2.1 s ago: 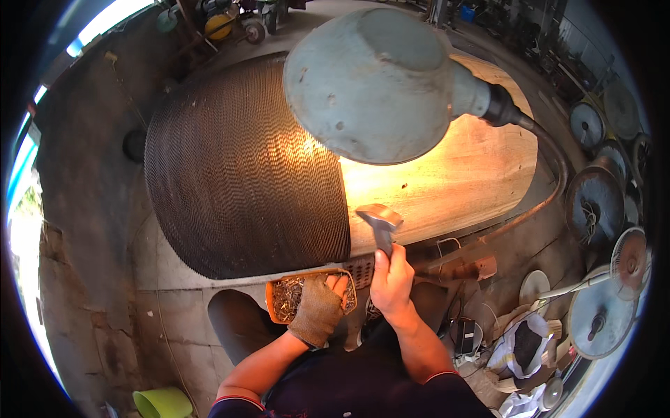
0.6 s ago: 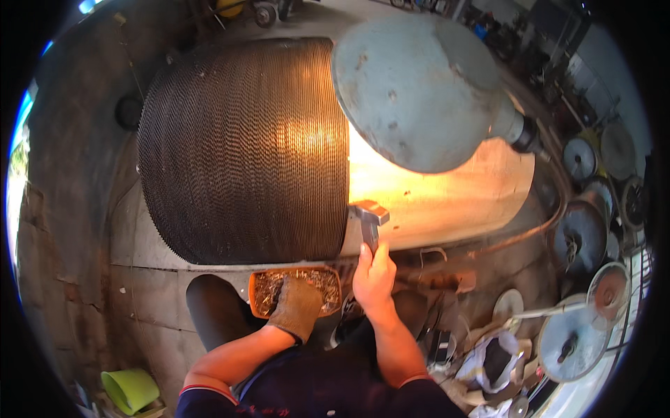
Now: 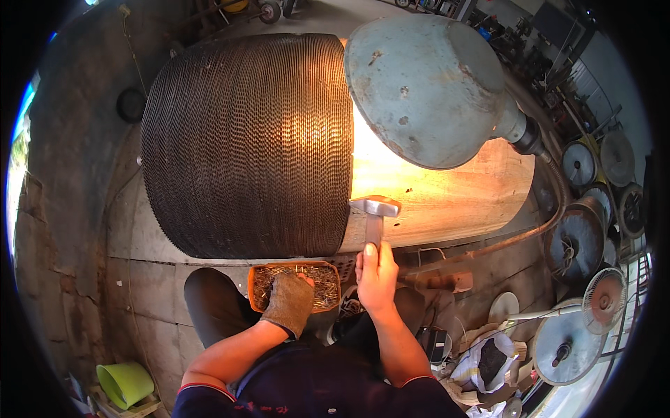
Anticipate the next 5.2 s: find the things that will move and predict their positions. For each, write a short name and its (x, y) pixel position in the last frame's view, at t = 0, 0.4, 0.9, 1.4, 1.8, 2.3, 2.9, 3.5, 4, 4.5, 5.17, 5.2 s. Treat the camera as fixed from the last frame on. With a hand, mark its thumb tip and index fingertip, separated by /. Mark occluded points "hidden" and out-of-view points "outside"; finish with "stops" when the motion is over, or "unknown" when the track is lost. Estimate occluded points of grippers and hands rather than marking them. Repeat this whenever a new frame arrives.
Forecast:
steel hammer: (375, 216) (404, 255) (375, 223) (406, 261) (364, 243) (370, 235) (370, 223) (380, 225) (406, 230) (380, 223) (414, 257) (441, 283)
large wooden drum partly wrapped in toothed metal strips: (347, 149) (347, 149) (347, 149) (350, 146) (353, 163) (351, 152) stops
left hand: (303, 292)/(300, 291) (321, 275)/(323, 269) (309, 179)/(322, 157) (308, 165)/(316, 146) (306, 152)/(324, 132) (338, 210)/(353, 178) (344, 206)/(347, 168) (334, 285)/(340, 264) (315, 297)/(312, 295) (315, 299)/(313, 296) (334, 278)/(331, 270) (333, 272)/(331, 264)
right hand: (371, 247)/(365, 249) (378, 264)/(384, 253) (373, 250)/(381, 247) (375, 261)/(381, 250) (360, 265)/(369, 262) (366, 259)/(372, 255) (368, 249)/(376, 243) (382, 250)/(383, 251) (384, 253)/(384, 252) (376, 247)/(372, 252) (395, 268)/(390, 260) (389, 264)/(389, 260)

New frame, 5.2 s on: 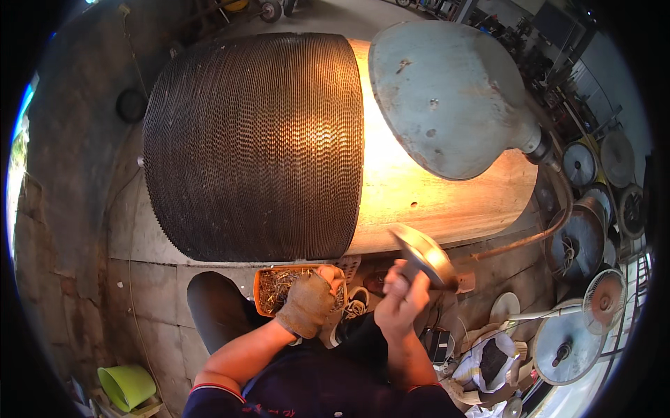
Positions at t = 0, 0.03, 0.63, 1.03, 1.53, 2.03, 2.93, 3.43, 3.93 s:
steel hammer: (420, 261) (447, 287) (399, 248) (422, 267) (374, 234) (371, 242) (381, 222) (377, 220) (416, 260)
large wooden drum partly wrapped in toothed metal strips: (357, 149) (357, 149) (357, 149) (357, 149) (358, 156) (358, 163) stops
left hand: (339, 282)/(336, 274) (339, 276)/(337, 269) (308, 181)/(319, 165) (306, 176)/(317, 159) (298, 149)/(305, 135) (343, 209)/(356, 188) (353, 204)/(358, 177) (332, 285)/(335, 268) (310, 303)/(307, 299)
right hand: (401, 272)/(396, 265) (395, 268)/(394, 264) (386, 268)/(388, 265) (383, 262)/(391, 250) (368, 256)/(377, 253) (366, 267)/(375, 265) (380, 251)/(386, 252) (375, 250)/(381, 244) (389, 262)/(389, 256)

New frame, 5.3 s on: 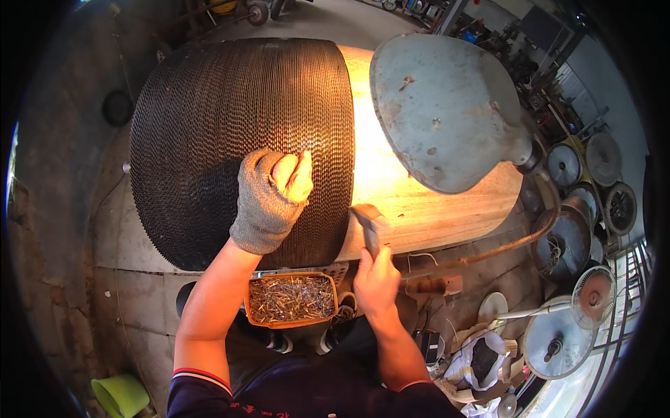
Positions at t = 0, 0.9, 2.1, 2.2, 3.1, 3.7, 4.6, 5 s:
steel hammer: (370, 228) (367, 249) (364, 238) (372, 241) (370, 242) (385, 245) (391, 264) (413, 275)
large wooden drum partly wrapped in toothed metal strips: (348, 156) (349, 174) (351, 166) stops
left hand: (301, 176)/(310, 154) (289, 142)/(296, 123) (345, 221)/(348, 190) (340, 232)/(344, 198) (304, 303)/(301, 302) (322, 289)/(320, 279) (308, 183)/(321, 163) (311, 166)/(315, 148)
right hand: (375, 259)/(379, 261) (364, 273)/(367, 272) (368, 267)/(373, 261) (373, 268)/(376, 261) (369, 268)/(372, 263) (376, 270)/(381, 266) (370, 283)/(375, 275) (373, 269)/(379, 262)

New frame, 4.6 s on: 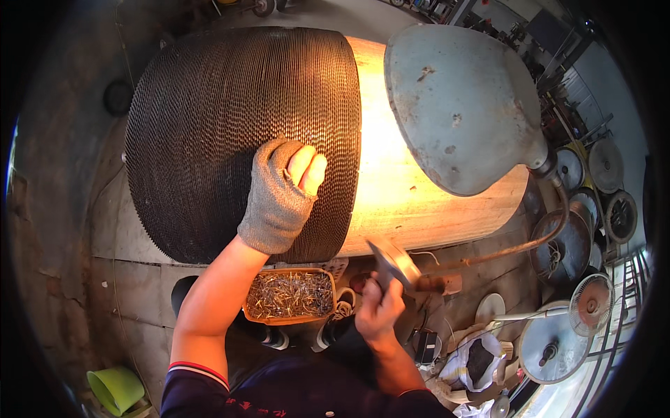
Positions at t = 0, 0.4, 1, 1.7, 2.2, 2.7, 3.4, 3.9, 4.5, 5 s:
steel hammer: (390, 265) (413, 277) (362, 247) (363, 243) (370, 242) (370, 232) (364, 246) (423, 286) (408, 278) (365, 245)
large wooden drum partly wrapped in toothed metal strips: (353, 147) (353, 147) (356, 176) (352, 165) stops
left hand: (308, 180)/(323, 159) (312, 162)/(317, 144) (316, 160)/(325, 143) (340, 225)/(353, 194) (338, 237)/(343, 198) (308, 307)/(303, 303) (305, 312)/(302, 306) (321, 268)/(323, 261) (309, 179)/(326, 159) (299, 143)/(305, 126)
right hand: (369, 284)/(374, 276) (373, 270)/(378, 263) (357, 269)/(365, 265) (362, 271)/(368, 264) (371, 269)/(375, 262) (365, 262)/(366, 264) (362, 272)/(361, 270) (380, 277)/(378, 271) (370, 274)/(375, 267) (361, 261)/(368, 257)

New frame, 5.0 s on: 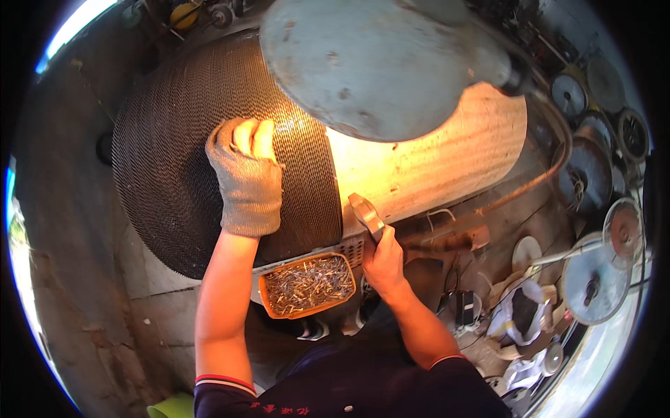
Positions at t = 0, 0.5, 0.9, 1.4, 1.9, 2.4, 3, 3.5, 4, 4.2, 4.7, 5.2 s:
steel hammer: (370, 218) (369, 223) (365, 218) (371, 216) (370, 217) (366, 217) (375, 218) (373, 215) (421, 228) (376, 198) (429, 223) (411, 210)
left hand: (267, 140)/(266, 122) (327, 212)/(337, 185) (331, 206)/(332, 173) (335, 217)/(327, 182) (337, 296)/(328, 286) (327, 291)/(323, 287) (332, 236)/(334, 221) (310, 179)/(315, 157) (306, 156)/(307, 134) (303, 152)/(303, 130) (300, 149)/(305, 118) (303, 138)/(300, 115)
right hand: (369, 236)/(375, 230) (370, 250)/(376, 245) (370, 247)/(376, 237) (375, 244)/(382, 232) (371, 242)/(372, 236) (368, 241)/(371, 232) (372, 244)/(374, 238) (371, 239)/(374, 236) (379, 234)/(381, 228) (376, 230)/(377, 221) (390, 235)/(386, 229) (389, 232)/(390, 225)

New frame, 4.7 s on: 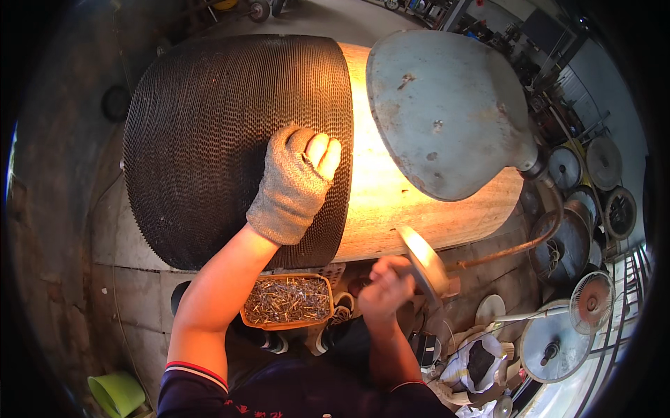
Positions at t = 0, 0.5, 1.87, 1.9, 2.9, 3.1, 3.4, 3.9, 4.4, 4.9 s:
steel hammer: (421, 264) (405, 249) (366, 236) (365, 232) (365, 236) (376, 242) (362, 235) (414, 275) (363, 230) (382, 249)
left hand: (320, 168)/(336, 140) (328, 158)/(333, 137) (339, 213)/(348, 182) (339, 212)/(348, 181) (323, 303)/(326, 290) (318, 310)/(311, 305) (306, 304)/(302, 302) (304, 307)/(302, 303) (302, 304)/(297, 302) (300, 295)/(296, 295)
right hand: (383, 269)/(378, 262) (381, 265)/(382, 258) (363, 263)/(367, 259) (362, 262)/(367, 258) (365, 264)/(366, 257) (370, 267)/(369, 260) (362, 262)/(367, 255) (378, 277)/(376, 272) (365, 265)/(372, 264) (368, 272)/(371, 266)

